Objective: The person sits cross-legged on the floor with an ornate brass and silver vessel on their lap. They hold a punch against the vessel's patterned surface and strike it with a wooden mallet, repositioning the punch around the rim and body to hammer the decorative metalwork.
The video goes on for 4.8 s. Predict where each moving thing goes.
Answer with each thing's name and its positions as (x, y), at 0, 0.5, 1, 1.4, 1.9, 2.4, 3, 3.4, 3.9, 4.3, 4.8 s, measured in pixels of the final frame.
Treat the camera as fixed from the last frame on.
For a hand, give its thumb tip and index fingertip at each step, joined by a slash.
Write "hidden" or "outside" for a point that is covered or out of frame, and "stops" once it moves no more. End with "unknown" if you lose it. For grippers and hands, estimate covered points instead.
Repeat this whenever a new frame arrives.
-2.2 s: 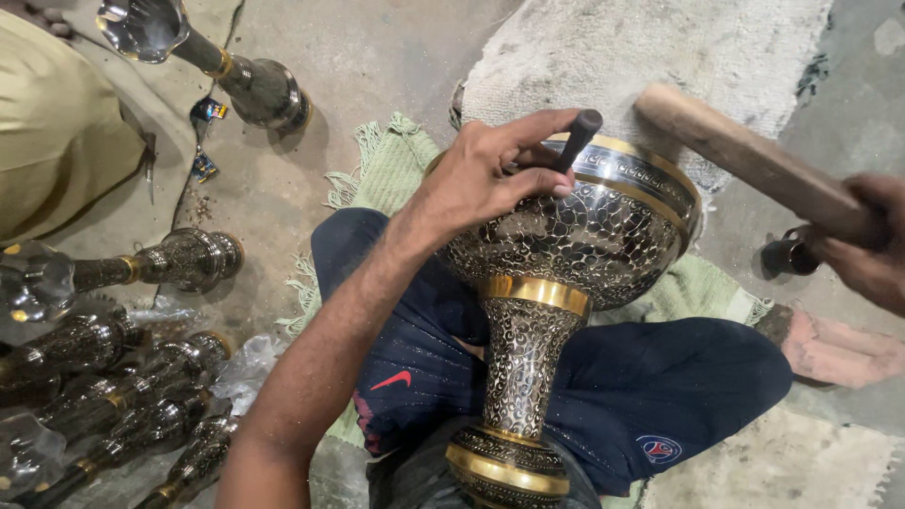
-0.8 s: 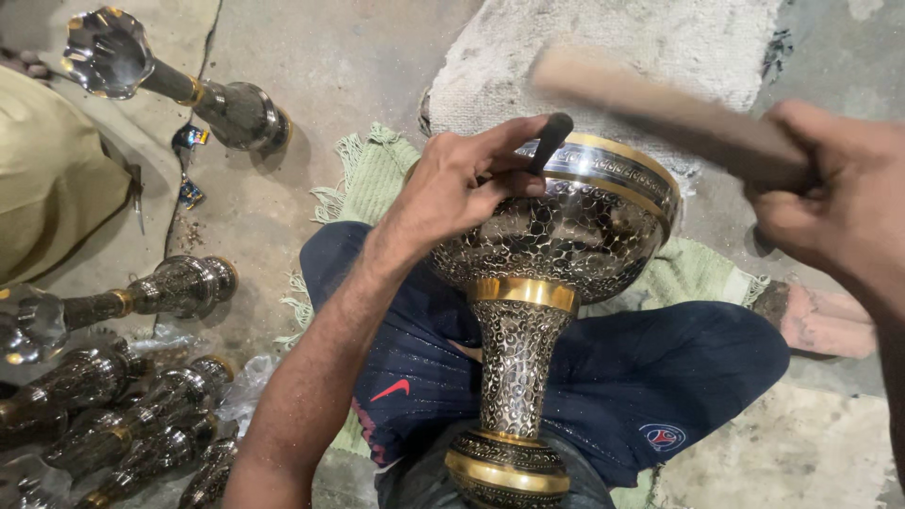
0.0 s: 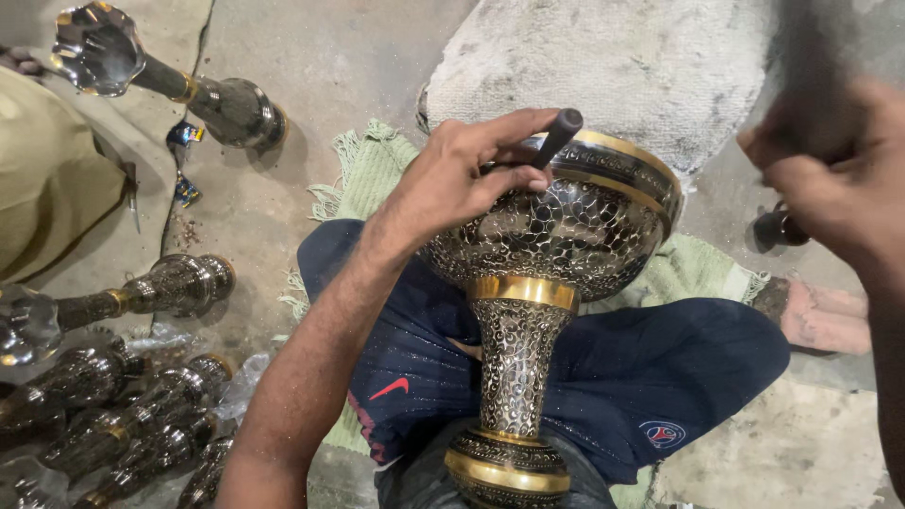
wooden mallet stick: (812, 71) (689, 136) (731, 144) (829, 131) (790, 170) (831, 193) (707, 182) (835, 183) (767, 198) (791, 192) (680, 188)
dark metal punch: (554, 143) (580, 161) (578, 149) (587, 158) (591, 163) (590, 159) (609, 164) (612, 161) (617, 166) (615, 169) (608, 170)
large ornate brass and silver vessel: (530, 273) (531, 282) (522, 273) (529, 279) (533, 280) (527, 280) (535, 279) (545, 277) stops
left hand: (548, 167)/(568, 110) (571, 183)/(610, 123) (568, 183)/(603, 118) (575, 182)/(615, 133) (575, 176)/(626, 133) (578, 183)/(628, 136) (595, 194)/(645, 139) (588, 192)/(635, 132) (593, 186)/(642, 139) (580, 178)/(633, 140) (582, 182)/(637, 147)
right hand: (753, 144)/(771, 120) (751, 219)/(765, 187) (721, 224)/(730, 200) (743, 226)/(756, 207) (763, 222)/(776, 198) (723, 217)/(746, 204) (687, 289)/(719, 251) (719, 270)/(739, 242) (744, 248)/(740, 233) (710, 266)/(728, 241) (712, 269)/(730, 245)

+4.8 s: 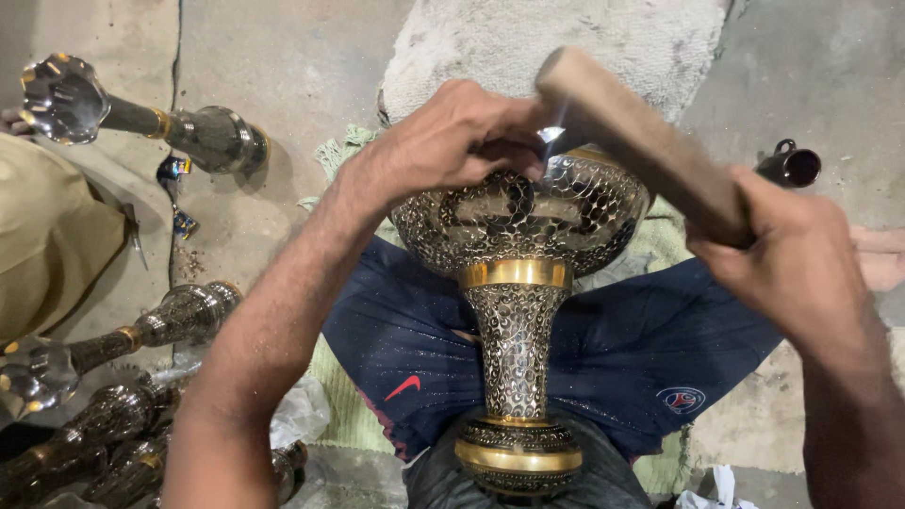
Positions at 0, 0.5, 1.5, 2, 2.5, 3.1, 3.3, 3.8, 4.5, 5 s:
wooden mallet stick: (651, 148) (663, 157) (708, 174) (810, 202) (737, 195) (717, 186) (686, 211) (655, 156) (725, 62) (644, 75)
dark metal punch: (566, 141) (576, 151) (590, 160) (592, 165) (599, 167) (599, 177) (594, 175) (503, 134) (510, 141) (506, 145)
large ornate brass and silver vessel: (518, 256) (511, 259) (515, 255) (515, 255) (521, 257) (514, 258) (510, 260) (498, 266) (509, 269) (507, 267)
left hand: (544, 157)/(589, 113) (555, 169)/(607, 116) (556, 175)/(610, 131) (549, 162)/(615, 131) (555, 165)/(616, 140) (559, 168)/(623, 152) (557, 161)/(624, 147) (511, 172)/(522, 104) (519, 165)/(519, 121) (503, 169)/(511, 111)
right hand: (695, 227)/(710, 199) (684, 241)/(702, 214) (673, 266)/(700, 248) (687, 265)/(715, 254) (694, 257)/(720, 250) (665, 267)/(699, 249) (672, 277)/(700, 248) (682, 230)/(709, 177) (682, 127)/(686, 105) (713, 151)/(706, 116)

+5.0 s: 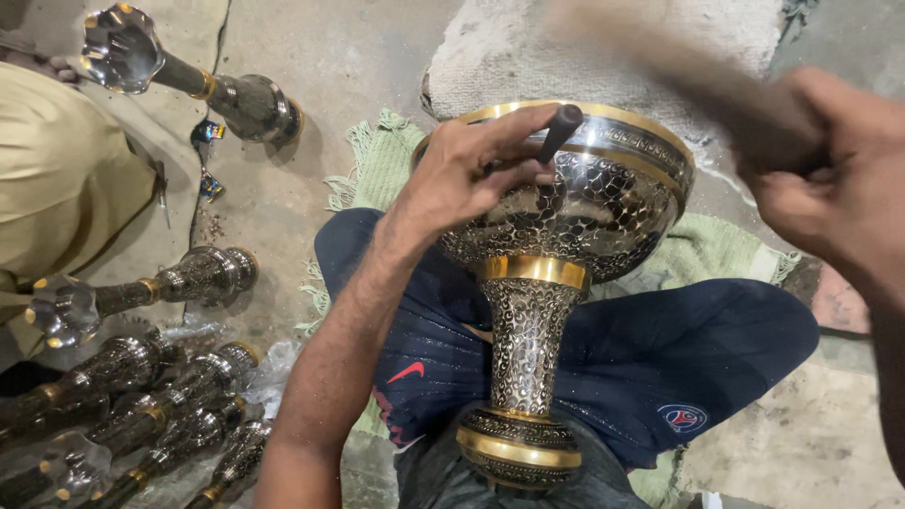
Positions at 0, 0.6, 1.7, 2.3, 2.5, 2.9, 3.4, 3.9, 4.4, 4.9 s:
wooden mallet stick: (700, 82) (772, 74) (670, 85) (645, 84) (649, 63) (678, 55) (682, 76) (659, 53) (784, 147) (716, 202)
dark metal punch: (556, 136) (563, 140) (561, 122) (565, 115) (565, 117) (568, 115) (569, 120) (567, 105) (561, 124) (561, 124)
large ornate brass and silver vessel: (540, 256) (539, 257) (543, 255) (558, 258) (559, 255) (559, 255) (558, 257) (558, 257) (534, 259) (517, 261)
left hand: (548, 160)/(566, 102) (553, 163)/(572, 123) (567, 149)/(577, 86) (571, 150)/(562, 76) (571, 153)/(560, 80) (565, 155)/(561, 95) (569, 145)/(571, 87) (578, 143)/(570, 72) (557, 153)/(578, 84) (556, 160)/(581, 90)
right hand: (760, 164)/(758, 128) (761, 168)/(768, 148) (776, 123)/(770, 98) (742, 114)/(745, 96) (761, 108)/(749, 83) (800, 99)/(791, 70) (801, 118)/(802, 84) (776, 86)/(776, 57) (731, 254)/(755, 203) (738, 293)/(757, 243)

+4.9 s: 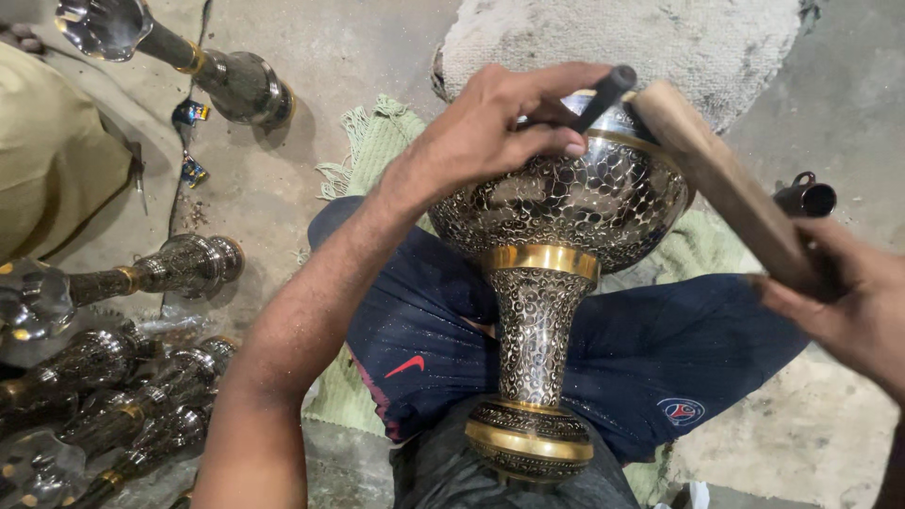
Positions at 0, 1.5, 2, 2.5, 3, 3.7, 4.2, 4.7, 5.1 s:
wooden mallet stick: (735, 191) (715, 220) (785, 190) (703, 217) (714, 202) (785, 207) (697, 217) (797, 216) (723, 212)
dark metal punch: (600, 100) (633, 159) (625, 162) (616, 177) (618, 177) (614, 177) (608, 181) (618, 176) (619, 162)
large ornate brass and silver vessel: (546, 245) (571, 255) (562, 260) (562, 274) (565, 267) (571, 260) stops
left hand: (590, 139)/(625, 63) (613, 172)/(687, 132) (588, 166)/(672, 135) (607, 187)/(680, 152) (586, 188)/(659, 152) (582, 183)/(653, 157) (581, 180)/(652, 161) (581, 175)/(658, 162) (597, 169)/(659, 146)
right hand: (756, 282)/(776, 232) (723, 304)/(763, 269) (730, 305)/(772, 272) (696, 315)/(731, 268) (721, 294)/(752, 265) (711, 293)/(743, 272) (716, 294)/(740, 275) (731, 288)/(760, 267) (723, 297)/(754, 271)

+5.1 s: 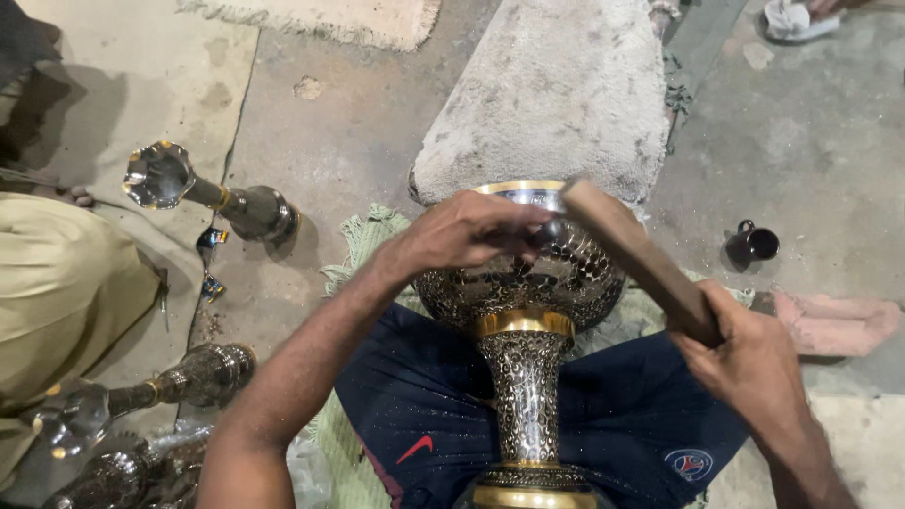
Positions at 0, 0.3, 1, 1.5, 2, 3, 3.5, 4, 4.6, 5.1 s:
wooden mallet stick: (643, 262) (634, 257) (665, 231) (738, 194) (636, 226) (662, 200) (734, 197) (753, 243) (642, 171) (656, 85)
dark metal punch: (543, 235) (563, 226) (560, 215) (569, 217) (571, 217) (569, 219) (504, 176) (508, 200) (529, 201) (528, 196)
large ornate brass and silver vessel: (525, 310) (530, 305) (535, 302) (547, 300) (549, 299) (541, 299) (539, 293) (533, 291) (535, 284) (540, 273)
left hand: (531, 242)/(565, 220) (545, 241)/(581, 211) (545, 237)/(572, 205) (552, 235)/(577, 205) (548, 233)/(577, 204) (549, 235)/(577, 209) (507, 203)/(516, 173) (520, 215)/(507, 180) (543, 215)/(530, 183) (535, 212)/(527, 184)
right hand: (660, 331)/(681, 306) (663, 322)/(673, 267) (682, 312)/(695, 258) (680, 292)/(694, 269) (672, 291)/(685, 273) (676, 257)/(673, 230) (712, 274)/(727, 266) (723, 320)/(732, 311) (720, 203)/(714, 172) (675, 150)/(660, 132)

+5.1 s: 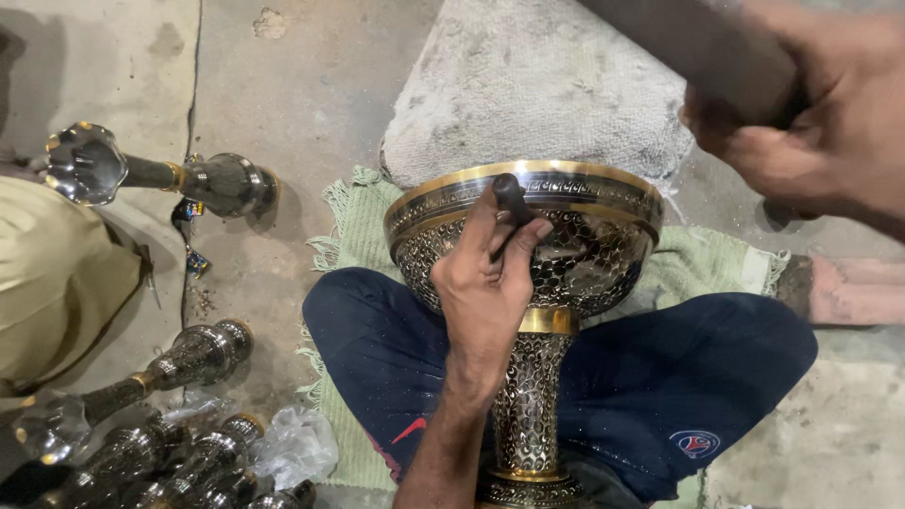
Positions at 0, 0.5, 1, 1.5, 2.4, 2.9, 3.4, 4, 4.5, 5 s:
wooden mallet stick: (700, 42) (570, 149) (571, 167) (565, 177) (584, 152) (572, 111) (547, 117) (544, 179) (585, 131) (763, 143)
dark metal punch: (513, 201) (514, 206) (522, 218) (515, 226) (506, 206) (508, 208) (506, 208) (512, 222) (516, 218) (405, 179)
large ornate brass and silver vessel: (527, 301) (529, 304) (530, 306) (523, 305) (512, 305) (515, 306) (510, 306) (508, 307) (510, 310) (513, 321)
left hand: (523, 220)/(512, 185) (525, 224)/(521, 202) (524, 228)/(526, 203) (514, 224)/(520, 199) (513, 227)/(501, 188) (509, 234)/(509, 206) (505, 232)/(508, 204) (502, 230)/(508, 201) (518, 238)/(515, 230) (441, 214)/(416, 159)
right hand: (718, 141)/(700, 114) (731, 155)/(705, 126) (720, 164)/(708, 135) (715, 173)/(695, 134) (705, 155)/(700, 132) (701, 170)/(682, 124) (681, 177)/(677, 143) (673, 186)/(664, 149) (688, 210)/(693, 175) (760, 245)/(774, 228)

